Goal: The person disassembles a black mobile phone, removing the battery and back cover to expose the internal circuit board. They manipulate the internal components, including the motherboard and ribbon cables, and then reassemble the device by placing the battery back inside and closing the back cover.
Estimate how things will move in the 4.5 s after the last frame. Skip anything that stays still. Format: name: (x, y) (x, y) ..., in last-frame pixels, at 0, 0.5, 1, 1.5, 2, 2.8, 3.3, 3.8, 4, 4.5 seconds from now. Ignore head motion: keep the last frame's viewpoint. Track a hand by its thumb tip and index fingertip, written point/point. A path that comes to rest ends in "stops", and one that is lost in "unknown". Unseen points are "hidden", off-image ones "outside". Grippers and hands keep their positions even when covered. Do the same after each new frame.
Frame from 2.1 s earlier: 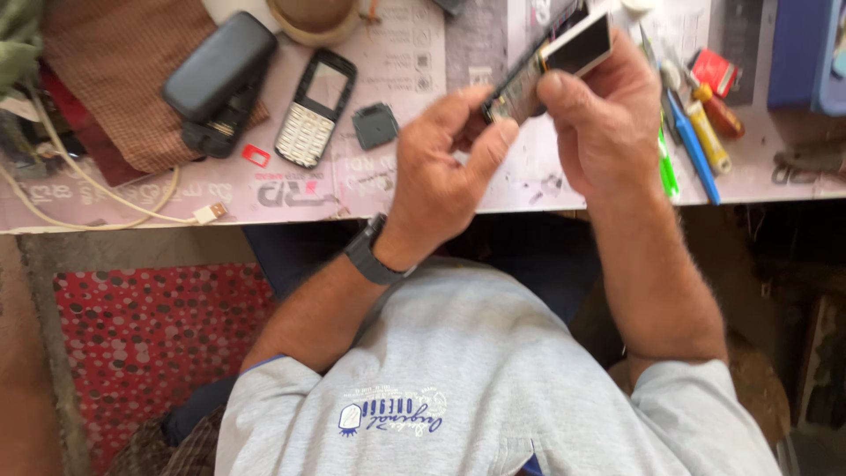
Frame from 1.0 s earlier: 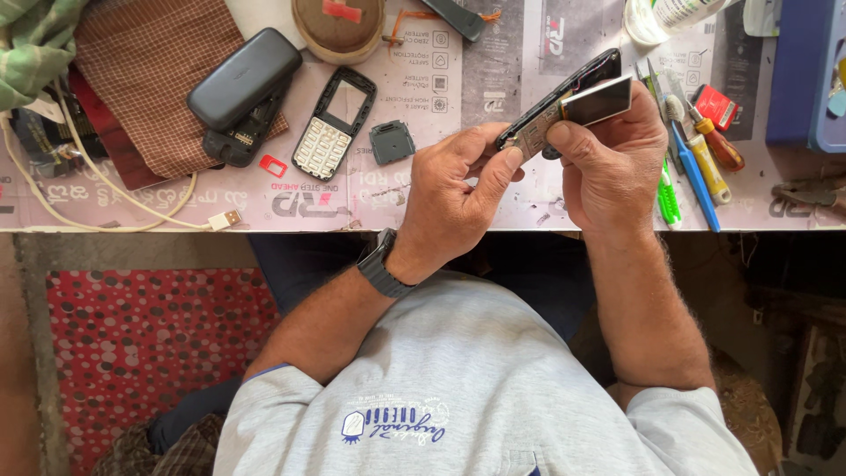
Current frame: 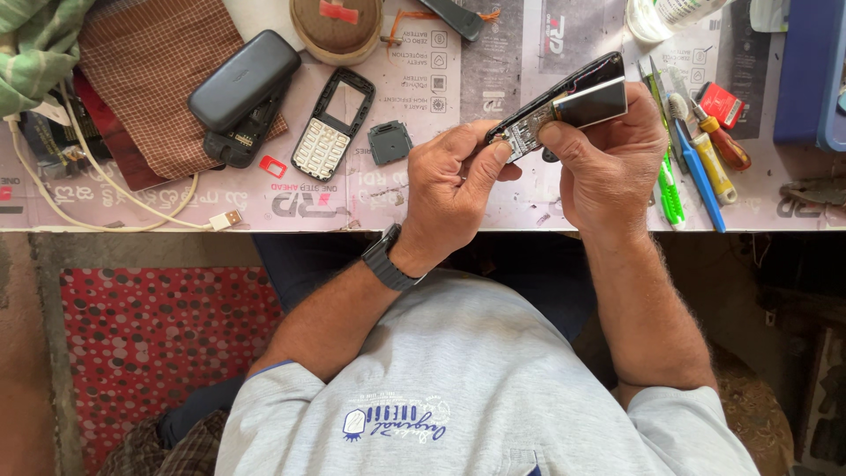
opened black phone with circuit board and screen: (554, 110) (551, 110) (549, 110) (553, 111) (548, 110) (537, 119) (523, 115) (512, 111) (509, 105) (523, 102)
left hand: (506, 145)/(515, 127) (503, 142)/(512, 130) (498, 139)/(509, 132) (509, 149)/(509, 128) (502, 143)/(506, 131) (508, 131)/(528, 129) (501, 123)/(517, 124) (501, 125)/(513, 119) (502, 125)/(511, 114) (505, 118)/(521, 113)
right hand: (549, 130)/(586, 103) (545, 131)/(583, 105) (541, 129)/(576, 109) (546, 132)/(583, 106) (542, 135)/(579, 107) (537, 139)/(548, 90) (519, 164)/(541, 66) (507, 185)/(530, 54) (512, 177)/(534, 65) (538, 143)/(530, 67)

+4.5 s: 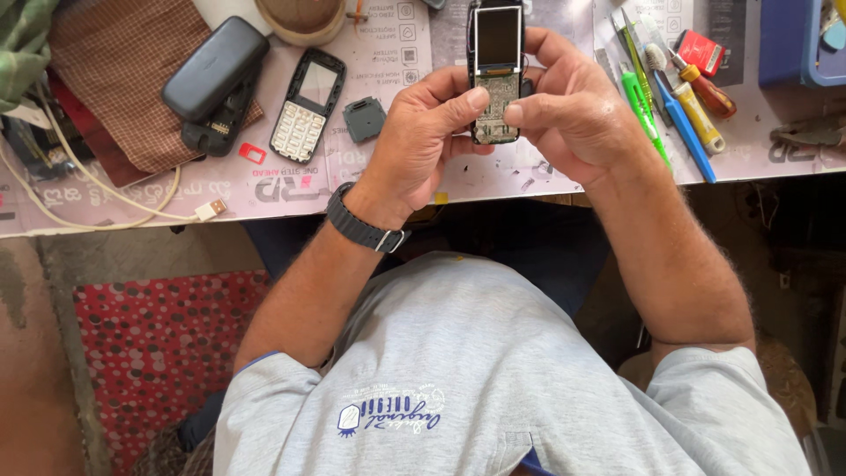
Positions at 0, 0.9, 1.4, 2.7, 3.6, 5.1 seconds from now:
opened black phone with circuit board and screen: (496, 71) (516, 74) (514, 76) (505, 75) (501, 77) (492, 74)
right hand: (514, 111)/(501, 35) (533, 125)/(495, 65) (530, 118)/(496, 62) (522, 120)/(488, 43) (520, 126)/(489, 37) (493, 121)/outside

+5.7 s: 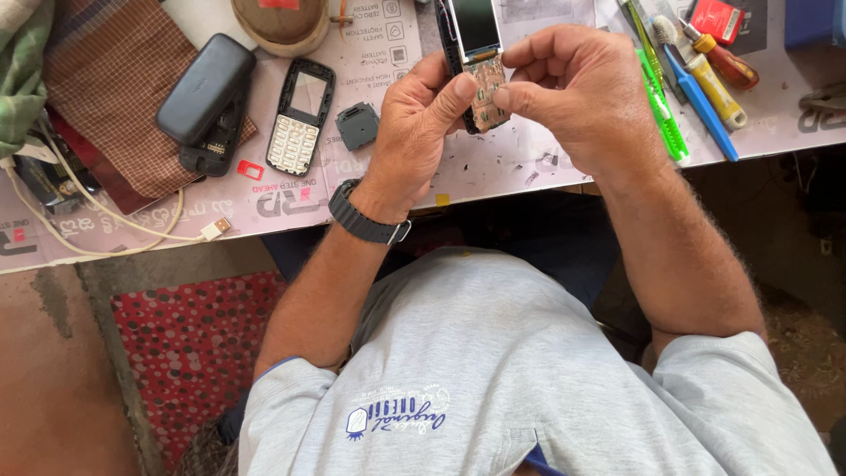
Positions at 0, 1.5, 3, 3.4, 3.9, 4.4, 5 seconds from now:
opened black phone with circuit board and screen: (477, 59) (479, 60) (480, 50) (478, 50) (483, 50) (477, 45) (480, 42)
left hand: (465, 82)/(485, 59) (465, 74)/(487, 69) (468, 80)/(473, 80) (471, 81)/(471, 81) (472, 79)/(475, 72) (450, 54)/(484, 53) (448, 48)/(491, 52)
right hand: (495, 93)/(503, 61) (499, 85)/(503, 73) (501, 72)/(511, 61) (498, 74)/(513, 65) (499, 75)/(513, 63) (508, 66)/(512, 59) (509, 71)/(518, 61)

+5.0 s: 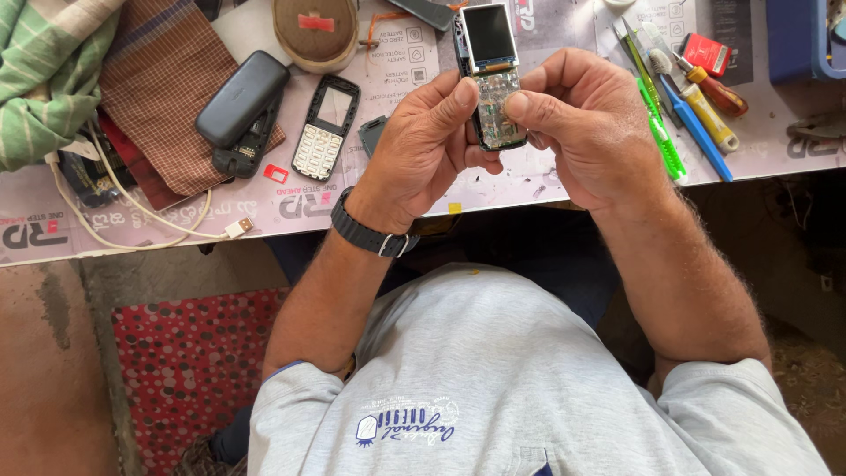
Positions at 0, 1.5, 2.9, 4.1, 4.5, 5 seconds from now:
opened black phone with circuit board and screen: (490, 74) (491, 72) (495, 87) (486, 88) (486, 88) (505, 121)
left hand: (461, 79)/(499, 83) (490, 111)/(484, 91) (485, 115)/(475, 105) (485, 108)/(482, 95) (492, 125)/(488, 125) (515, 103)/(510, 74)
right hand: (517, 100)/(525, 91) (501, 107)/(524, 108) (507, 118)/(518, 108) (513, 126)/(522, 91) (520, 119)/(514, 105) (529, 112)/(519, 110)

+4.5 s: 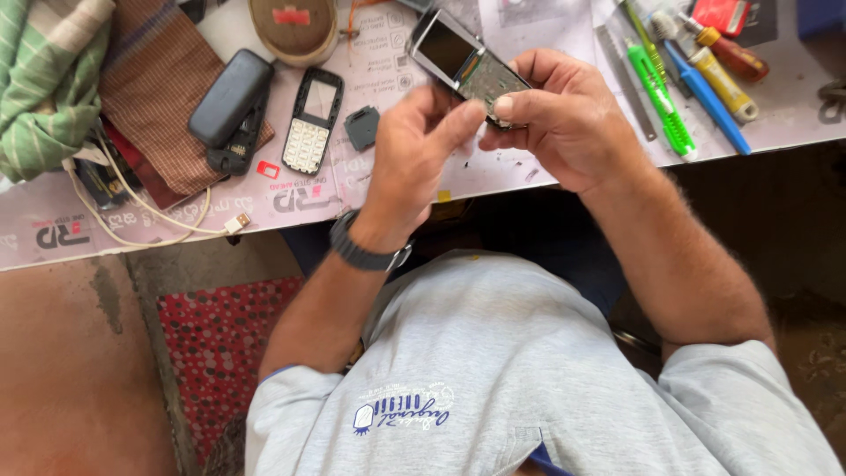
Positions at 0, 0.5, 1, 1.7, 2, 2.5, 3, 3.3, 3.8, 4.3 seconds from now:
opened black phone with circuit board and screen: (469, 70) (493, 103) (491, 98) (485, 93) (474, 82) (454, 91) (455, 94) stops
left hand: (476, 109)/(474, 108) (494, 86)/(489, 55) (486, 90)/(482, 61) (474, 83)/(474, 65) (456, 85)/(449, 71) (449, 114)/(442, 59) (449, 121)/(442, 62) (448, 121)/(443, 62) (453, 130)/(444, 71) (453, 125)/(440, 70)
right hand: (504, 101)/(500, 85) (517, 92)/(507, 90) (508, 85)/(505, 60) (496, 84)/(508, 34) (465, 117)/(473, 57) (459, 132)/(459, 71) (468, 134)/(459, 76) (479, 121)/(458, 74) stops

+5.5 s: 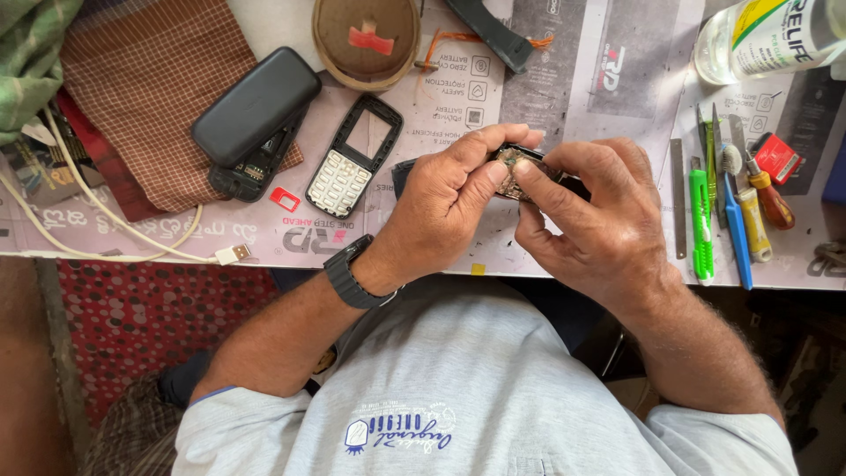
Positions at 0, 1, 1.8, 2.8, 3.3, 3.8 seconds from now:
opened black phone with circuit board and screen: (531, 176) (525, 182) (530, 172) (557, 168) (550, 144) (546, 137)
left hand: (501, 164)/(529, 132) (507, 161)/(528, 146) (490, 142)/(514, 125) (532, 171)/(530, 152) (533, 161)/(547, 134) (523, 161)/(543, 121)
right hand: (530, 195)/(516, 167) (521, 206)/(512, 179) (536, 201)/(534, 143) (570, 196)/(586, 114) (549, 164)/(617, 103) (551, 150)/(605, 123)

